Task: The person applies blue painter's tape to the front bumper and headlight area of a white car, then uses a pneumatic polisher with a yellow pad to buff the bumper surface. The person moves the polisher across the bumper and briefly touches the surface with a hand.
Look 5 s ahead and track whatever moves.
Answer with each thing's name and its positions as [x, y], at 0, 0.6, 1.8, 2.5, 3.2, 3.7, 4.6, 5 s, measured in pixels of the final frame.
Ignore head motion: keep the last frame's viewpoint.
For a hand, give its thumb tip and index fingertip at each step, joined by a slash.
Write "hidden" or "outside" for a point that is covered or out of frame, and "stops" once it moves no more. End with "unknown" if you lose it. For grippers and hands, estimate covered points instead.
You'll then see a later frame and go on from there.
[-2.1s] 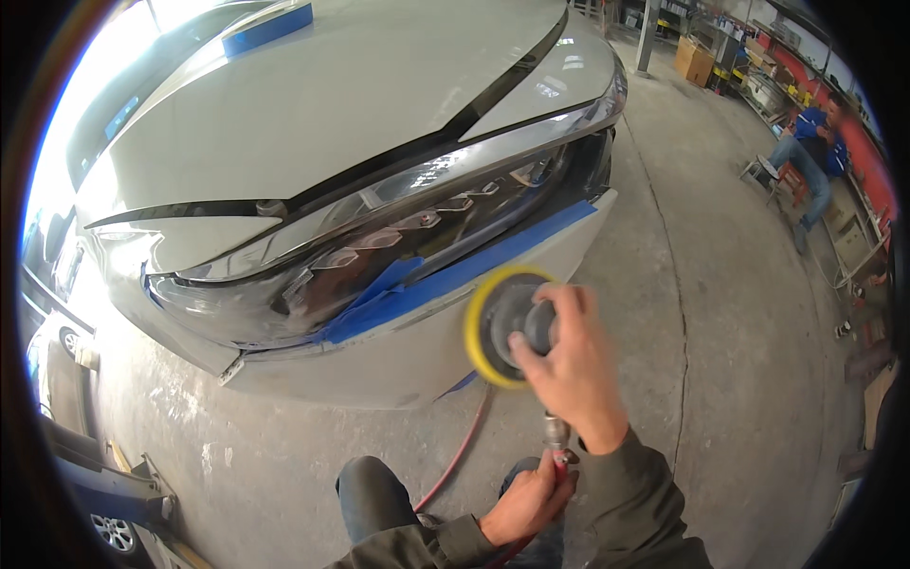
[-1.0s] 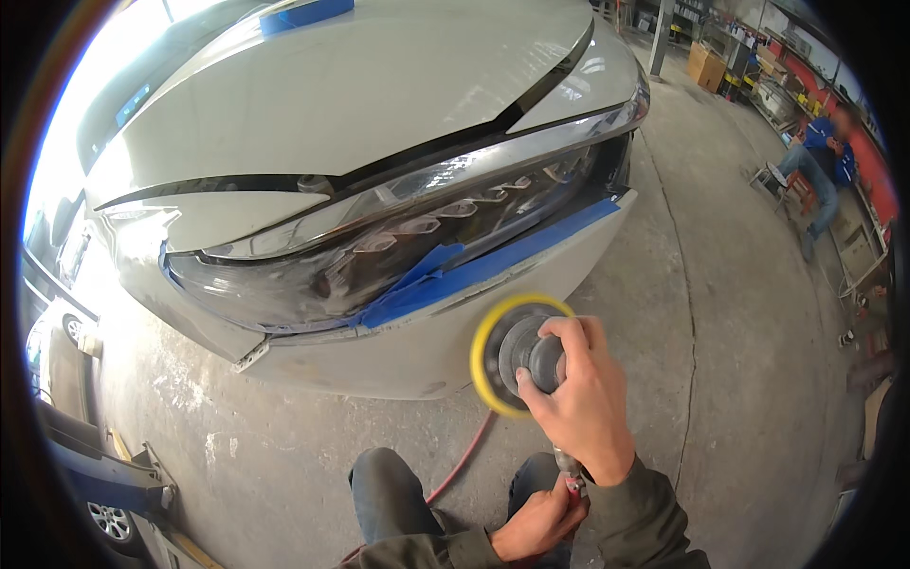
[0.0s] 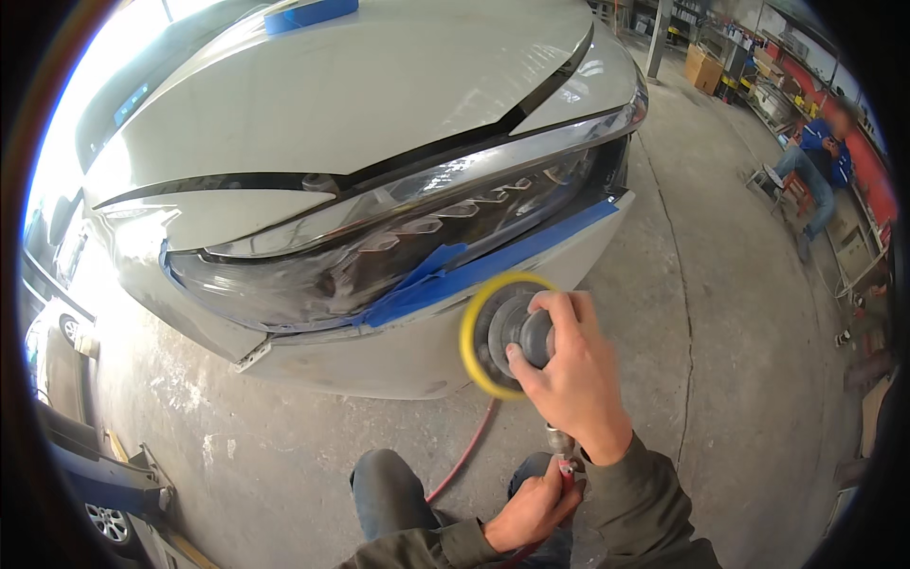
pneumatic polisher with yellow pad: [516, 336] [515, 343] [542, 320] [442, 366] [414, 409] [373, 393] [337, 395] [315, 398]
red air hose: [461, 461] [467, 460] [465, 460] [423, 479] [410, 485] [390, 481] [374, 480] [366, 483]
left hand: [581, 491]/[567, 477] [591, 493]/[577, 484] [580, 468]/[570, 459] [497, 495]/[483, 476] [513, 534]/[508, 519] [511, 531]/[506, 524] [489, 537]/[483, 534] [475, 540]/[468, 538]
right hand: [516, 350]/[532, 307] [518, 364]/[533, 323] [549, 332]/[572, 295] [439, 391]/[459, 357] [414, 432]/[416, 392] [386, 416]/[382, 371] [348, 423]/[339, 374] [326, 420]/[317, 380]

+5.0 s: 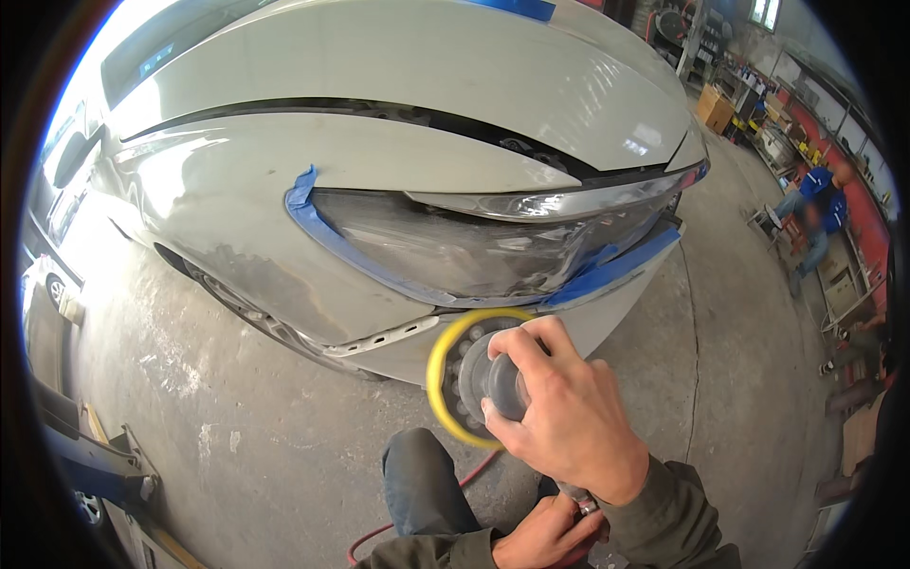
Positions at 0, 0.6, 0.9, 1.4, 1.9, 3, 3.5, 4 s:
pneumatic polisher with yellow pad: [489, 378] [477, 380] [542, 371] [543, 373] [544, 368] [494, 374] [556, 366] [578, 367]
red air hose: [473, 475] [470, 477] [478, 471] [491, 472] [489, 469] [480, 470] [497, 467] [501, 467]
left hand: [597, 508]/[584, 510] [594, 508]/[582, 513] [617, 504]/[607, 509] [618, 510]/[604, 522] [634, 501]/[619, 520] [617, 512]/[615, 511] [631, 503]/[622, 504] [626, 502]/[619, 507]
right hand: [494, 402]/[501, 358] [482, 405]/[485, 357] [542, 396]/[556, 350] [547, 400]/[559, 355] [549, 387]/[560, 340] [500, 399]/[503, 347] [559, 386]/[570, 338] [579, 396]/[592, 350]

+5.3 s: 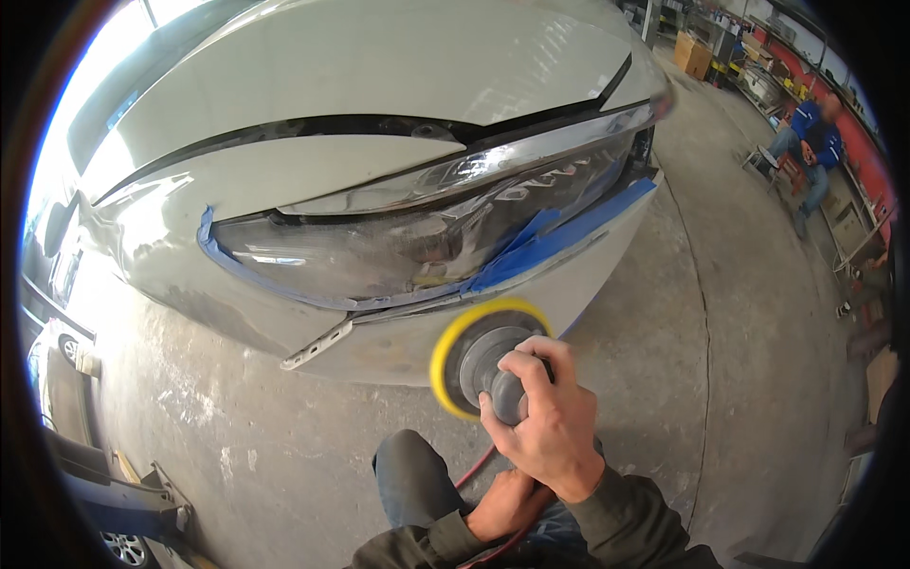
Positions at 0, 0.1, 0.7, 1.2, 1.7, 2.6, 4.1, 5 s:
pneumatic polisher with yellow pad: [493, 364] [494, 369] [504, 379] [484, 361] [491, 371] [443, 372] [469, 361] [540, 321]
red air hose: [495, 551] [499, 550] [507, 554] [510, 548] [475, 473] [455, 479] [450, 545] [490, 474]
left hand: [558, 486]/[555, 468] [559, 489]/[557, 470] [562, 494]/[562, 477] [559, 488]/[560, 468] [564, 492]/[563, 478] [548, 495]/[556, 465] [496, 474]/[486, 454] [498, 495]/[486, 491]
right hand: [489, 402]/[505, 366] [489, 405]/[505, 370] [495, 411]/[512, 376] [481, 401]/[490, 360] [486, 408]/[495, 365] [441, 414]/[440, 373] [450, 391]/[470, 367] [526, 345]/[563, 316]

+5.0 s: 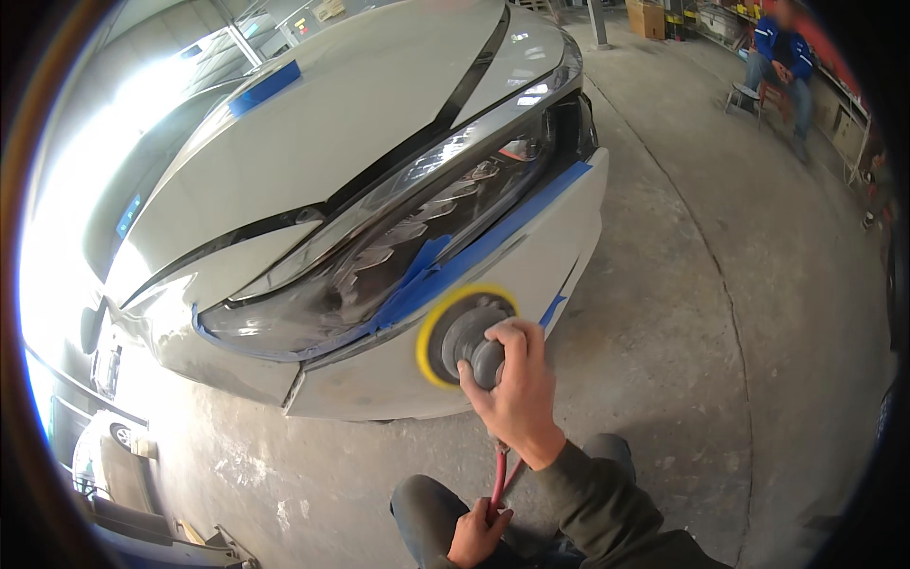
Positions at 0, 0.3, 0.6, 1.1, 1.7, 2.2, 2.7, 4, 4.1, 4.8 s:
pneumatic polisher with yellow pad: [471, 340] [481, 326] [545, 307] [547, 292] [537, 287] [510, 313] [516, 305] [513, 403] [525, 410] [425, 409]
red air hose: [498, 491] [528, 489] [587, 475] [680, 466] [681, 452] [638, 473] [580, 506] outside outside [381, 513]
left hand: [507, 510]/[496, 508] [536, 510]/[530, 507] [582, 503]/[570, 502] [682, 406]/[669, 388] [675, 398]/[659, 369] [638, 422]/[623, 389] [597, 436]/[581, 421] outside outside [322, 478]/[306, 491]
right hand: [466, 365]/[490, 331] [477, 359]/[496, 317] [540, 330]/[556, 288] [557, 307]/[553, 260] [552, 308]/[543, 260] [524, 343]/[519, 293] [523, 334]/[533, 293] [505, 418]/[521, 376] [522, 425]/[543, 383] [417, 425]/[439, 415]

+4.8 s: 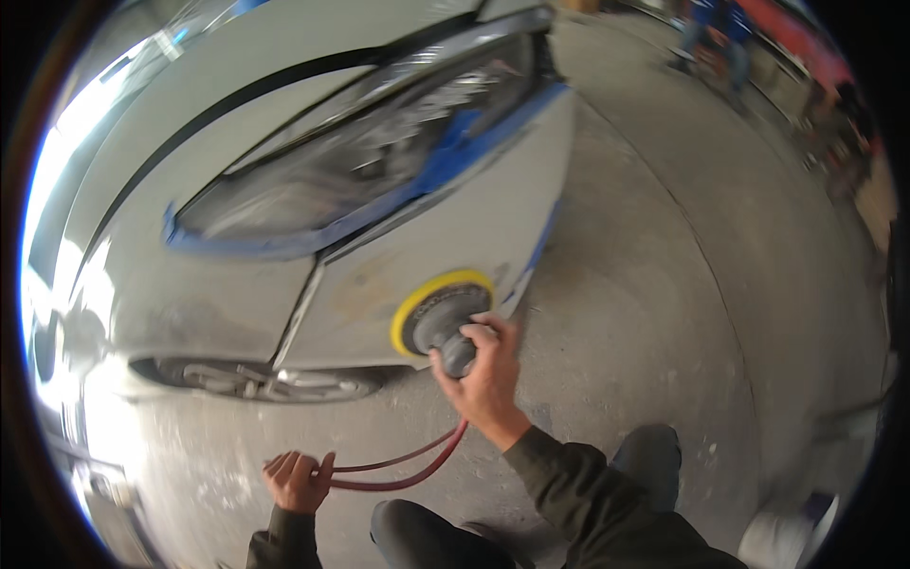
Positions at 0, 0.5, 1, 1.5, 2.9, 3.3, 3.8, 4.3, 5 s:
pneumatic polisher with yellow pad: [445, 321] [458, 314] [489, 288] [483, 313] [497, 271] [514, 262] [484, 253] [502, 250] [487, 229]
red air hose: [405, 482] [418, 481] [439, 501] [433, 499] [432, 468] [435, 460] [437, 463] [441, 460] [431, 452]
left hand: [324, 457]/[309, 477] [369, 462]/[354, 480] [371, 465]/[358, 488] [367, 462]/[355, 484] [325, 359]/[309, 313] [325, 357]/[307, 319] [328, 361]/[315, 320] stops
right hand: [435, 348]/[466, 320] [442, 338]/[479, 316] [477, 311]/[515, 284] [466, 336]/[504, 311] [485, 299]/[520, 264] [501, 288]/[536, 252] [480, 279]/[516, 236] [488, 268]/[523, 223] [479, 260]/[516, 212]

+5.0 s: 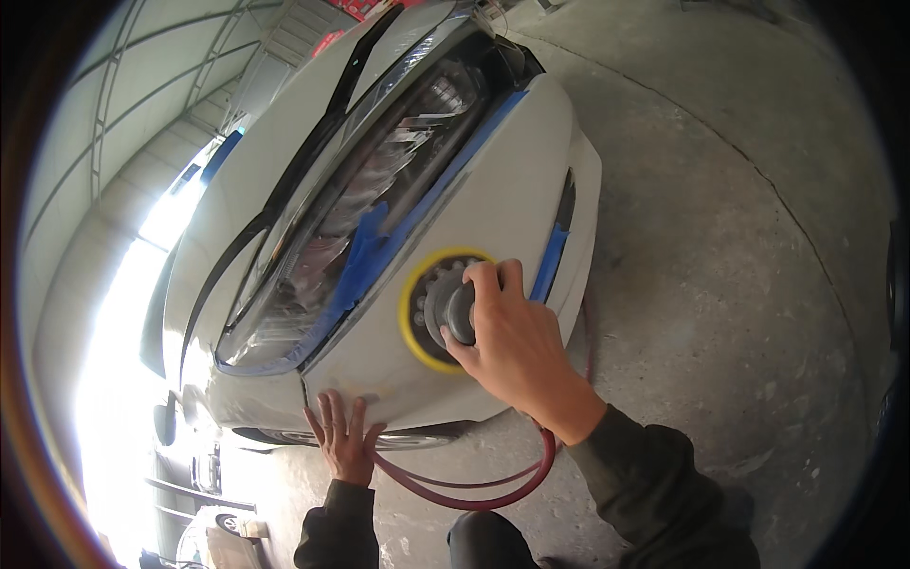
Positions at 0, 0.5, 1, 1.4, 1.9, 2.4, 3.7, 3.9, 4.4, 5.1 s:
pneumatic polisher with yellow pad: [454, 309] [477, 323] [462, 353] [485, 344] [481, 373] [511, 315] [493, 338] [486, 297] [499, 286] [501, 355]
red air hose: [469, 505] [476, 507] [466, 514] [465, 517] [461, 524] hidden [471, 512] [467, 496] [479, 485] [464, 516]
right hand: [457, 340]/[478, 282] [474, 350]/[495, 299] [463, 380]/[481, 331] [484, 365]/[511, 322] [475, 405]/[502, 356] [512, 331]/[542, 286] [503, 348]/[531, 303] [491, 315]/[519, 269] [496, 305]/[525, 261] [498, 372]/[528, 330]

